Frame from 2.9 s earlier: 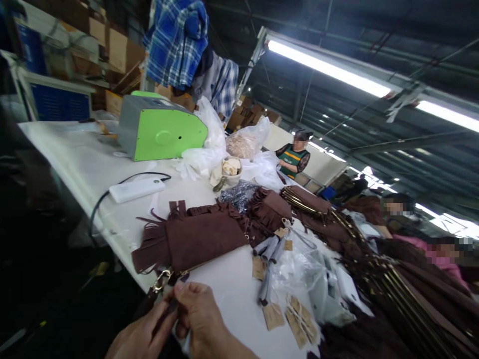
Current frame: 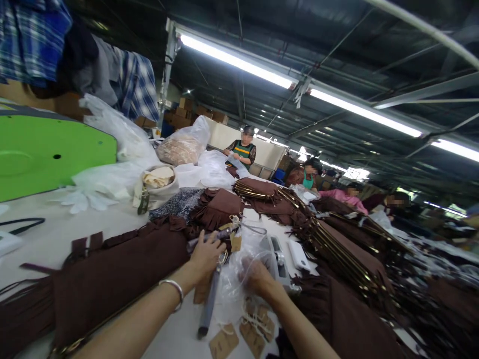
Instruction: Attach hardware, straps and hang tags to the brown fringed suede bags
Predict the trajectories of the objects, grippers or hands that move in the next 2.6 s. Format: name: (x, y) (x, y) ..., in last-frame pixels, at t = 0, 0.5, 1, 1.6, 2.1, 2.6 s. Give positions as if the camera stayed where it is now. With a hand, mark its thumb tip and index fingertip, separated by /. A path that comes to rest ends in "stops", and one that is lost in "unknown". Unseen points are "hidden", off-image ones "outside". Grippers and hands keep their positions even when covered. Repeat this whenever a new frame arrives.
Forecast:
crumpled clear plastic bag: (245, 269) (256, 272) (255, 259) stops
gray plastic-wrapped strap: (209, 304) (209, 304) (181, 286) hidden hidden hidden
bunch of gray wrapped straps with tags: (206, 239) (199, 216) (200, 220) (215, 214) (216, 204) (210, 211)
black-and-white speckled pouch: (178, 205) (178, 205) (178, 205) (210, 250) (211, 244) (219, 251)
left hand: (219, 253)/(226, 248) (212, 229)/(210, 227) (213, 247)/(217, 239) (218, 214)/(215, 218) (221, 198)/(215, 203) (213, 208)/(209, 210)
right hand: (242, 274)/(243, 268) (262, 271)/(256, 270) (241, 238)/(244, 245) (228, 228)/(228, 232) (221, 242)/(226, 243) (230, 256)/(234, 258)

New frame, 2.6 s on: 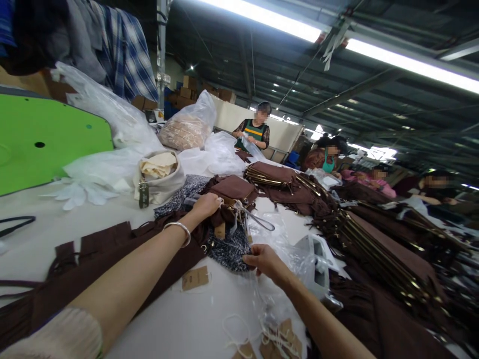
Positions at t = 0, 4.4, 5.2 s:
bunch of gray wrapped straps with tags: (219, 203) (204, 202) (204, 202)
black-and-white speckled pouch: (231, 247) (229, 239) (229, 257)
narrow clear plastic sleeve: hidden (211, 245) outside
left hand: (222, 201)/(217, 202) (213, 227)/(213, 224) outside
right hand: (244, 258)/(248, 260) (210, 250)/(211, 251) outside

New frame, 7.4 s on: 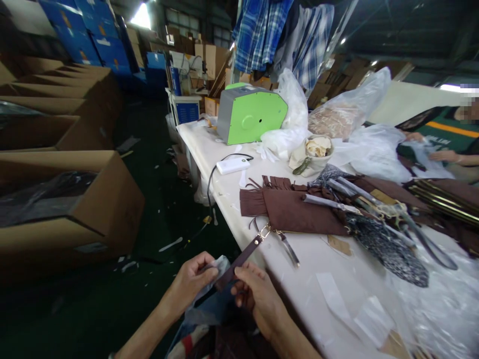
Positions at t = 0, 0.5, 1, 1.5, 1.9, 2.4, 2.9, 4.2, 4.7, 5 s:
narrow clear plastic sleeve: (210, 279) (196, 295) (198, 298) (204, 294) (213, 282) (229, 272) (231, 271) (229, 273) (230, 271) (230, 276)
left hand: (220, 268)/(215, 274) (210, 275)/(206, 288) (212, 282)/(207, 293) (227, 274)/(228, 274) (241, 262)/(240, 258) (261, 246)/(252, 242) (260, 233)/(252, 239) (267, 234)/(264, 235) (249, 247)/(239, 250) (246, 251)/(239, 256)
right hand: (237, 267)/(238, 275) (238, 257)/(239, 261) (236, 259)/(239, 264) (236, 261)/(239, 259) (249, 253)/(243, 245) (281, 238)/(272, 232) (255, 246)/(256, 239) (278, 238)/(269, 219) (262, 247)/(260, 243) (260, 249)/(260, 245)

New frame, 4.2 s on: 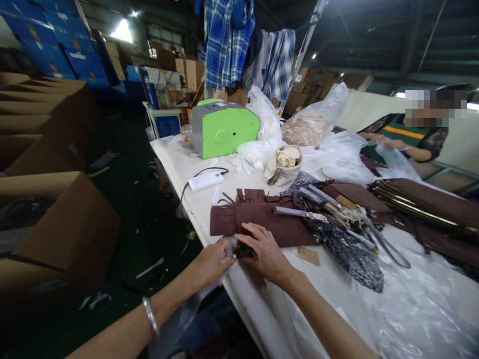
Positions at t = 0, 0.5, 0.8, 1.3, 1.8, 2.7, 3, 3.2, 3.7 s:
brown fringed suede bag with wrist strap: (269, 222) (263, 230) (262, 231) (263, 231) (263, 229) (262, 231) stops
narrow clear plastic sleeve: (187, 309) (187, 308) (188, 313) (212, 290) (211, 292) (212, 282) (208, 278) (200, 278) (200, 281)
left hand: (232, 257)/(230, 258) (210, 276)/(200, 280) (207, 281)/(202, 285) (222, 267)/(219, 273) (225, 269)/(221, 280) (215, 275)/(207, 283) (208, 273)/(205, 283) (208, 277)/(206, 281) (208, 280)/(206, 281)
right hand: (246, 258)/(236, 239) (227, 272)/(226, 267) (225, 275)/(225, 270) (233, 260)/(224, 259) (239, 247)/(230, 247) (231, 246)/(228, 242) (213, 278)/(212, 269) (212, 272)/(213, 270) (213, 271)/(214, 276)

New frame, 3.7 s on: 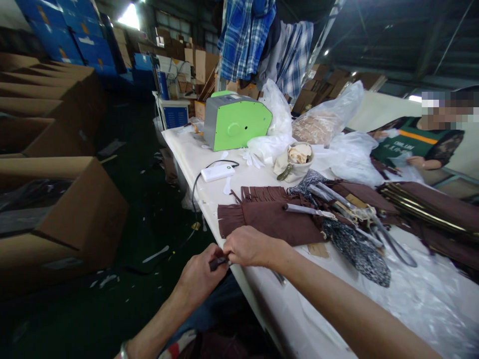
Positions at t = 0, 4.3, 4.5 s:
brown fringed suede bag with wrist strap: (274, 221) (283, 234) (275, 235)
narrow clear plastic sleeve: (217, 263) (239, 261) (237, 265)
left hand: (225, 263)/(222, 264) (241, 265)/(237, 280) (238, 270)/(233, 284)

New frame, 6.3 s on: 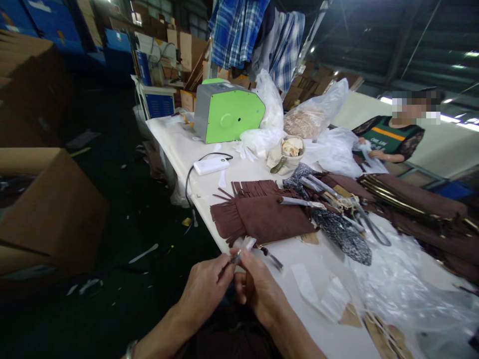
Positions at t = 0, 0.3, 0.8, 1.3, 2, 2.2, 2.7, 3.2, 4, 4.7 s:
brown fringed suede bag with wrist strap: (265, 219) (269, 220) (274, 219) (279, 211) stops
narrow clear plastic sleeve: (231, 262) (230, 256) (216, 268) (219, 263) (223, 255) stops
kraft paper hang tag with string: (309, 238) (309, 238) (309, 238) (309, 238) (309, 238) (309, 238) (310, 234) (332, 263) (286, 265) hidden
right hand: (242, 250)/(234, 254) (230, 255)/(226, 261) (229, 252)/(221, 264) (305, 243)/(295, 239) (377, 299)/(364, 293) (371, 310)/(360, 300) (367, 313)/(355, 299) (368, 268)/(350, 241) (297, 300)/(289, 278) (279, 278)/(272, 256)

